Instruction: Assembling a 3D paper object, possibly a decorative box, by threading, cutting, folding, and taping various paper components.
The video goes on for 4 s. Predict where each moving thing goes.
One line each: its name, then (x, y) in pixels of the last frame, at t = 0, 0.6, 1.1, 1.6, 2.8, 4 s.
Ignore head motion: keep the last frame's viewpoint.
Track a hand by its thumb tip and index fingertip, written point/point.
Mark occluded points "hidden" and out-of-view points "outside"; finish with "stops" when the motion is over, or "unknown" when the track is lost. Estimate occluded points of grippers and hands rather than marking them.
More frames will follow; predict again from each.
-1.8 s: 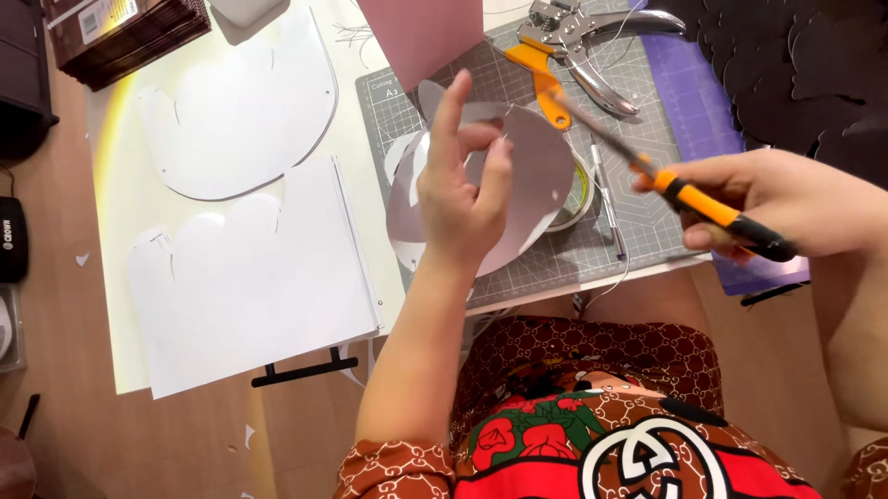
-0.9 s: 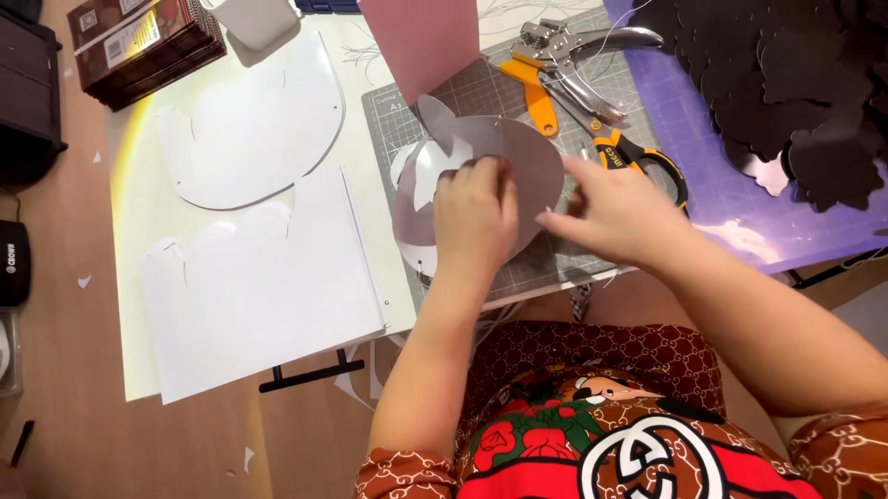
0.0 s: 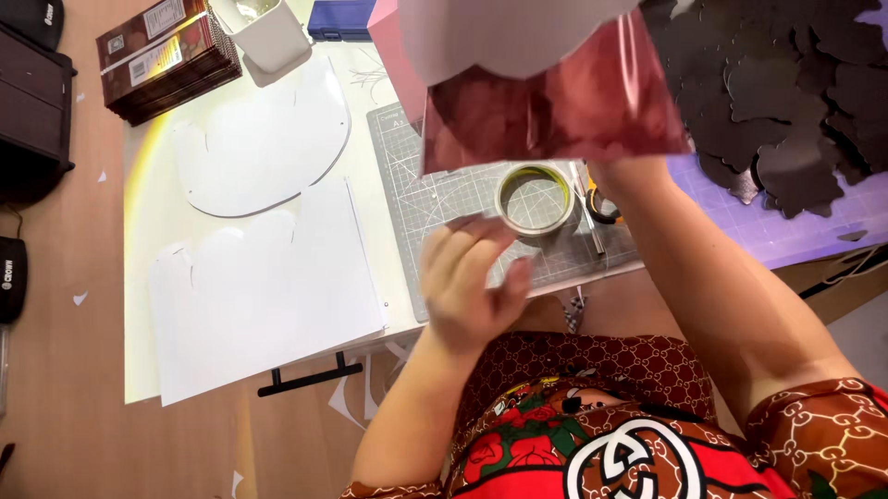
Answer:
maroon paper party hat with string: (541, 76) (503, 54) (512, 45) (518, 46) (512, 44) (442, 62)
left hand: (530, 263)/(514, 236) (431, 131)/(413, 73) (433, 103)/(418, 31) (464, 90)/(479, 76) (444, 102)/(411, 62) (448, 108)/(426, 58)
right hand: (563, 101)/(550, 134) (542, 149)/(530, 131) (643, 48)/outside (588, 98)/outside (581, 105)/(602, 32) (557, 212)/(541, 226)

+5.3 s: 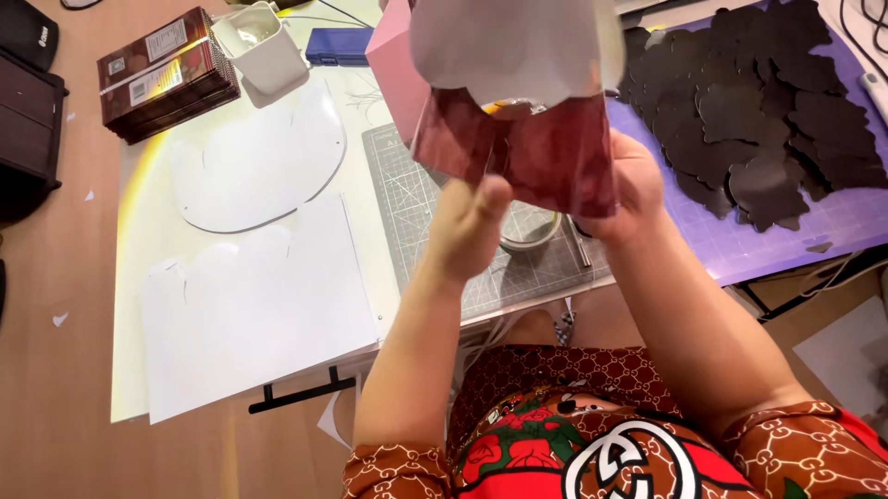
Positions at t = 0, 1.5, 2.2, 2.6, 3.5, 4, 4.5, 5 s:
maroon paper party hat with string: (516, 111) (573, 53) (627, 15) (610, 20) (440, 70) (396, 51) outside (234, 11)
left hand: (491, 183)/(499, 231) (586, 207)/(561, 162) (572, 297)/(579, 286) (562, 274)/(558, 240) (361, 117)/(401, 92) (354, 108)/(355, 73) (243, 44)/(223, 10) (193, 55)/(160, 27)
right hand: (591, 137)/(586, 128) (481, 80)/(503, 67) (522, 18)/outside outside/(532, 15) (525, 132)/(505, 118) (505, 73)/(486, 67) outside (388, 43)/(403, 27)

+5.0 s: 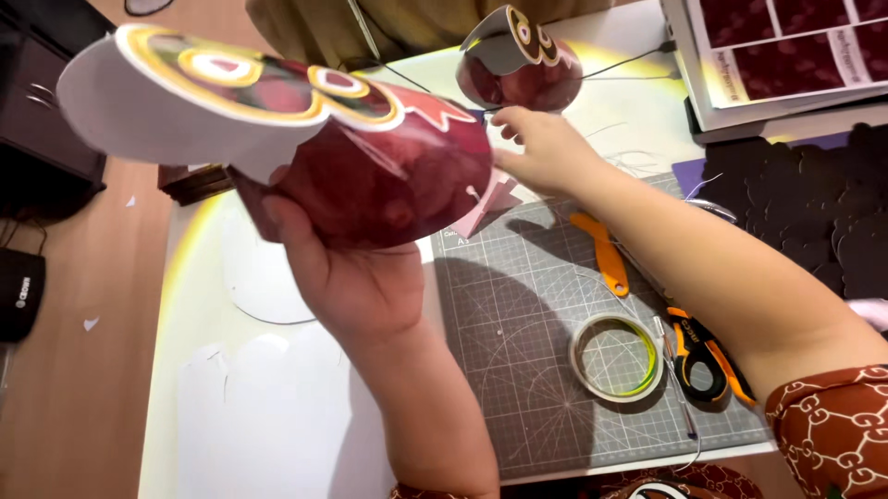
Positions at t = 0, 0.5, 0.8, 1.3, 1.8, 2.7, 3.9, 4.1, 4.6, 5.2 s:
maroon paper party hat with string: (326, 146) (407, 119) (412, 134) (374, 137) (381, 102) (498, 58) (480, 35) (486, 31) (492, 68) (529, 144)
maroon paper party hat: (519, 67) (519, 67) (519, 67) (512, 55) (589, 57) (690, 109) (694, 74) (677, 74) (641, 126) (605, 194)
folded pink card: (486, 201) (460, 249) (445, 276) stops
left hand: (277, 207)/(240, 159) (367, 161)/(388, 122) (348, 163)/(376, 128) (344, 182)/(341, 129) (377, 152)/(373, 129) (482, 76)/(479, 79) (437, 31)/(440, 11) (456, 55)/(466, 40) (482, 97)/(492, 96) (452, 188)/(445, 175)
right hand: (478, 149)/(491, 122) (456, 154)/(482, 134) (515, 99)/(544, 89) (549, 28)/(557, 5) outside/(733, 18) (806, 65)/(794, 16) (811, 29)/(849, 66) (805, 10)/(842, 48) (743, 83)/(733, 27) (675, 157)/(665, 115)

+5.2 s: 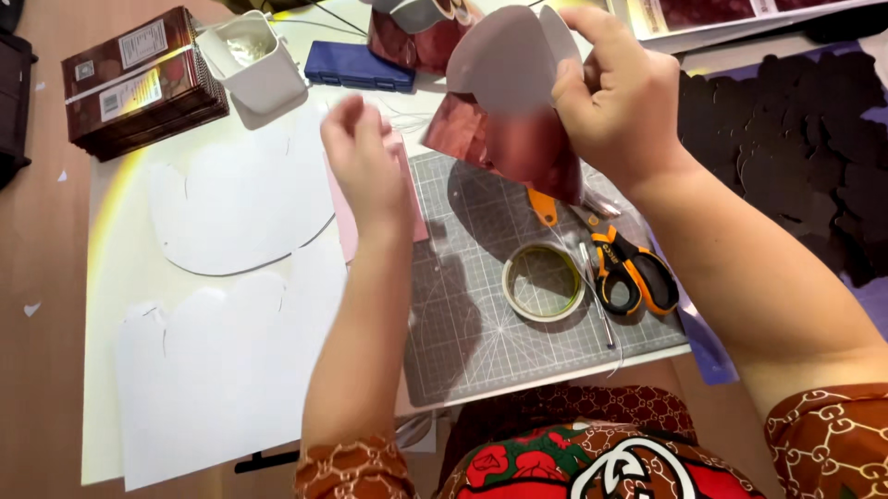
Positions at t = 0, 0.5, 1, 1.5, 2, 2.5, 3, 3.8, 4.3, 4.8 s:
orange and black scissors: (610, 243) (610, 243) (607, 238) (603, 233) (662, 256) (765, 260) (693, 296) (657, 343) (613, 416) (683, 430)
maroon paper party hat: (511, 111) (483, 172) (482, 189) (487, 209) stops
roll of double-sided tape: (542, 281) (542, 281) (542, 281) (546, 284) (554, 292) (580, 325) (555, 362) (582, 396) (574, 466) (557, 444)
left hand: (368, 116)/(364, 105) (469, 218)/(413, 194) (452, 234)/(423, 212) (535, 298)/(503, 263) (524, 317)/(531, 311) (551, 341)/(571, 305) (533, 393)/(538, 320) (529, 448)/(533, 367) (585, 452)/(599, 406) (555, 430)/(560, 396)
right hand: (571, 69)/(558, 24) (503, 143)/(508, 95) (562, 257)/(560, 220) (617, 280)/(620, 248) (692, 304)/(687, 256) (768, 342)/(780, 269) (676, 372)/(677, 297) (620, 398)/(625, 340) (599, 458)/(601, 381) outside/(637, 392)

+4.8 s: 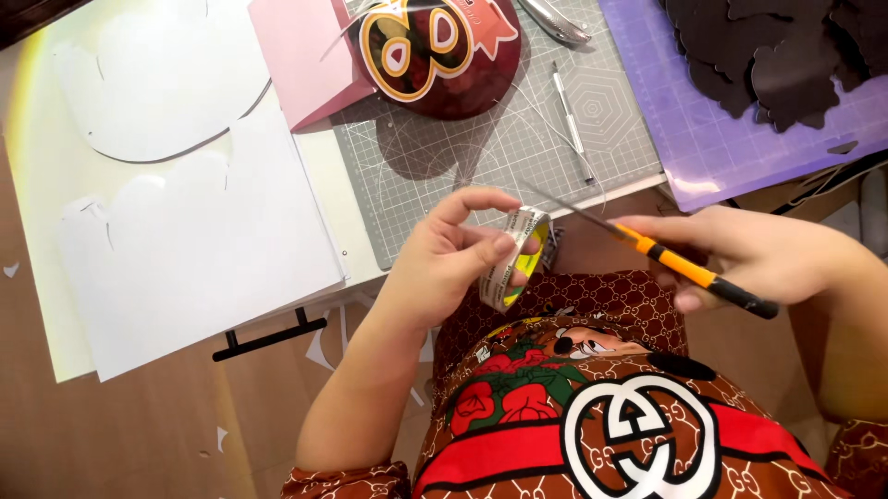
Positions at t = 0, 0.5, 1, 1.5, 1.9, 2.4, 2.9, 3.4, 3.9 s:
orange and black scissors: (652, 248) (656, 253) (656, 250) (659, 249) (657, 247) (652, 247) (636, 201) (630, 88) (619, 122)
roll of double-sided tape: (515, 258) (514, 258) (517, 256) (517, 254) (515, 254) (516, 252) (473, 233) (388, 189) (386, 198)
small piece of tape: hidden hidden hidden hidden hidden hidden (492, 208) (445, 176) (464, 145)
left hand: (511, 243)/(516, 211) (527, 240)/(530, 206) (529, 237)/(533, 204) (530, 237)/(533, 201) (530, 238)/(534, 201) (528, 235)/(533, 200) (486, 226)/(488, 203) (434, 204)/(438, 173) (445, 169)/(454, 135)
right hand: (672, 311)/(608, 227) (691, 310)/(616, 240) (687, 308)/(616, 239) (692, 306)/(620, 237) (686, 306)/(616, 237) (679, 304)/(611, 241) (672, 238)/(613, 185) (657, 140)/(662, 107) (472, 141)/(470, 132)

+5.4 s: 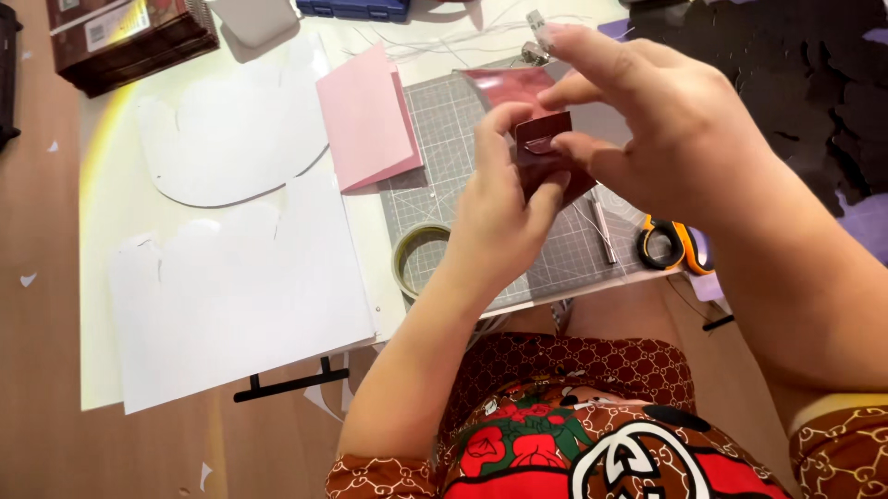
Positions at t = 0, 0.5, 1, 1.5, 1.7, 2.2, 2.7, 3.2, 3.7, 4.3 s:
maroon paper party hat: (538, 132) (544, 161) (551, 163) (558, 161) (560, 161) (559, 163) (566, 153) (566, 159) (566, 161) (564, 153)
small piece of tape: (538, 28) (548, 74) (559, 92) (599, 85) (595, 91) (590, 85) (593, 157) (571, 195) (573, 193) (581, 189)
left hand: (549, 183)/(527, 116) (528, 167)/(504, 120) (531, 165)/(497, 102) (568, 197)/(526, 127) (572, 198)/(524, 127) (570, 201)/(519, 133) (551, 200)/(555, 196) (558, 210)/(555, 217) (566, 209)/(556, 220) (557, 210)/(550, 232)
right hand: (559, 126)/(563, 33) (572, 156)/(560, 78) (574, 156)/(570, 89) (597, 159)/(608, 87) (590, 172)/(604, 95) (593, 181)/(601, 90) (603, 162)/(609, 164) (582, 189)/(586, 203) (572, 198)/(592, 204) (570, 192)/(610, 194)

